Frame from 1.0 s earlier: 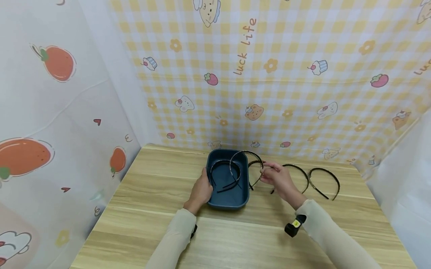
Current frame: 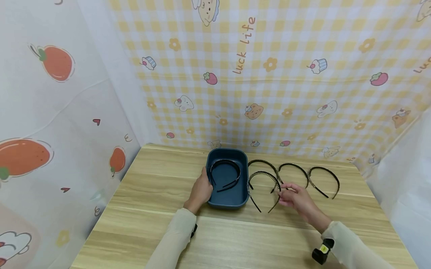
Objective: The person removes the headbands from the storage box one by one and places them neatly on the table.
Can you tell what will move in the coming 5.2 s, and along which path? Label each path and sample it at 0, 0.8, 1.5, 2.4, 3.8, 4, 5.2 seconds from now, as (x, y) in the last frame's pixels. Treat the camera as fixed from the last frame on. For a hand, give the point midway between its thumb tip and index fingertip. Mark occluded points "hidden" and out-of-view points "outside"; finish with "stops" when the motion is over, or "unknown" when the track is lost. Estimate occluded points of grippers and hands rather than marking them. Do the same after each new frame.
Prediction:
black toothed headband: (264, 187) (264, 206) stops
right hand: (280, 192) (280, 209) (280, 213) (268, 190) (233, 171) (233, 169) (232, 167)

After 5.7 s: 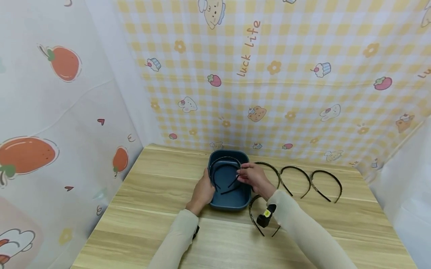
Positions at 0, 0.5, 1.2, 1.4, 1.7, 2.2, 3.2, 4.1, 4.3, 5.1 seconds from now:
thin black headband: (226, 170) (234, 170) (252, 177) (256, 180) (262, 184) (273, 190) (294, 206) (303, 210) (303, 211) (301, 213)
right hand: (238, 168) (249, 170) (268, 177) (271, 180) (278, 184) (287, 191) (309, 210) (320, 216) stops

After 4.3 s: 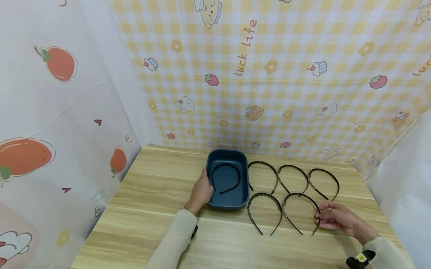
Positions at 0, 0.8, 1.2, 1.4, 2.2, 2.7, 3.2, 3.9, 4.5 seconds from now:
black ridged headband: (226, 177) (226, 177) (226, 177) (226, 177) (226, 177) (226, 177) (224, 173) (222, 167) (222, 167)
right hand: (319, 215) (318, 216) (306, 202) (297, 196) (251, 177) (236, 175) (233, 171) (231, 168) (229, 166)

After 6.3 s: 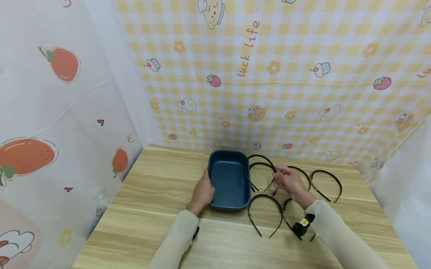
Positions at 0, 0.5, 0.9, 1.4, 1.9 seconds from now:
black ridged headband: (260, 170) (281, 176) (295, 183) (313, 194) (327, 206)
right hand: (274, 171) (294, 180) (308, 187) (327, 199) (342, 209)

